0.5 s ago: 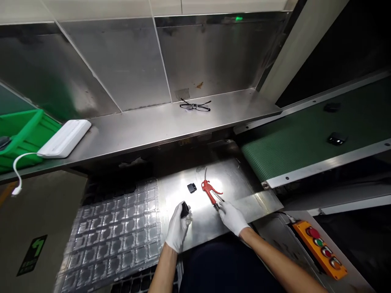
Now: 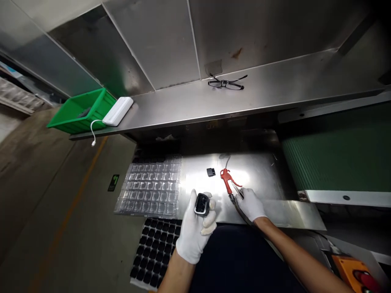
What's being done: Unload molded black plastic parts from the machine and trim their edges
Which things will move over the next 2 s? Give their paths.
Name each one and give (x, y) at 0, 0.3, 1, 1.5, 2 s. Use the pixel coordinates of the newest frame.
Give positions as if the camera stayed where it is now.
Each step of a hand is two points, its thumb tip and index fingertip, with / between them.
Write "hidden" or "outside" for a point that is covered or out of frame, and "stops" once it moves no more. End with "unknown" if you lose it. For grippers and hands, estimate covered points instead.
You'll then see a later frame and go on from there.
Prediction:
black molded plastic part: (202, 204) (214, 213) (186, 203) (190, 191) (197, 197)
metal trimming knife: (238, 191) (239, 192) (236, 192) (234, 191) (214, 196)
left hand: (197, 191)/(211, 198) (206, 195)/(223, 206) (178, 187)/(193, 193) (191, 187)/(190, 191) (200, 198)/(198, 187)
right hand: (238, 195)/(240, 193) (242, 197)/(242, 196) (237, 199)/(239, 198) (228, 192)/(229, 198) (211, 200)/(213, 213)

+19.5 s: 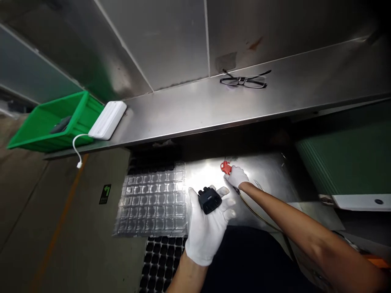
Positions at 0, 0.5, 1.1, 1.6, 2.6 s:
black molded plastic part: (210, 199) (222, 199) (227, 201) (224, 205) (227, 211)
left hand: (193, 186)/(218, 189) (211, 187)/(225, 193) (224, 190)/(231, 191) (221, 193)/(230, 194) (220, 206)/(236, 195)
right hand: (227, 174)/(232, 170) (263, 194)/(266, 192) stops

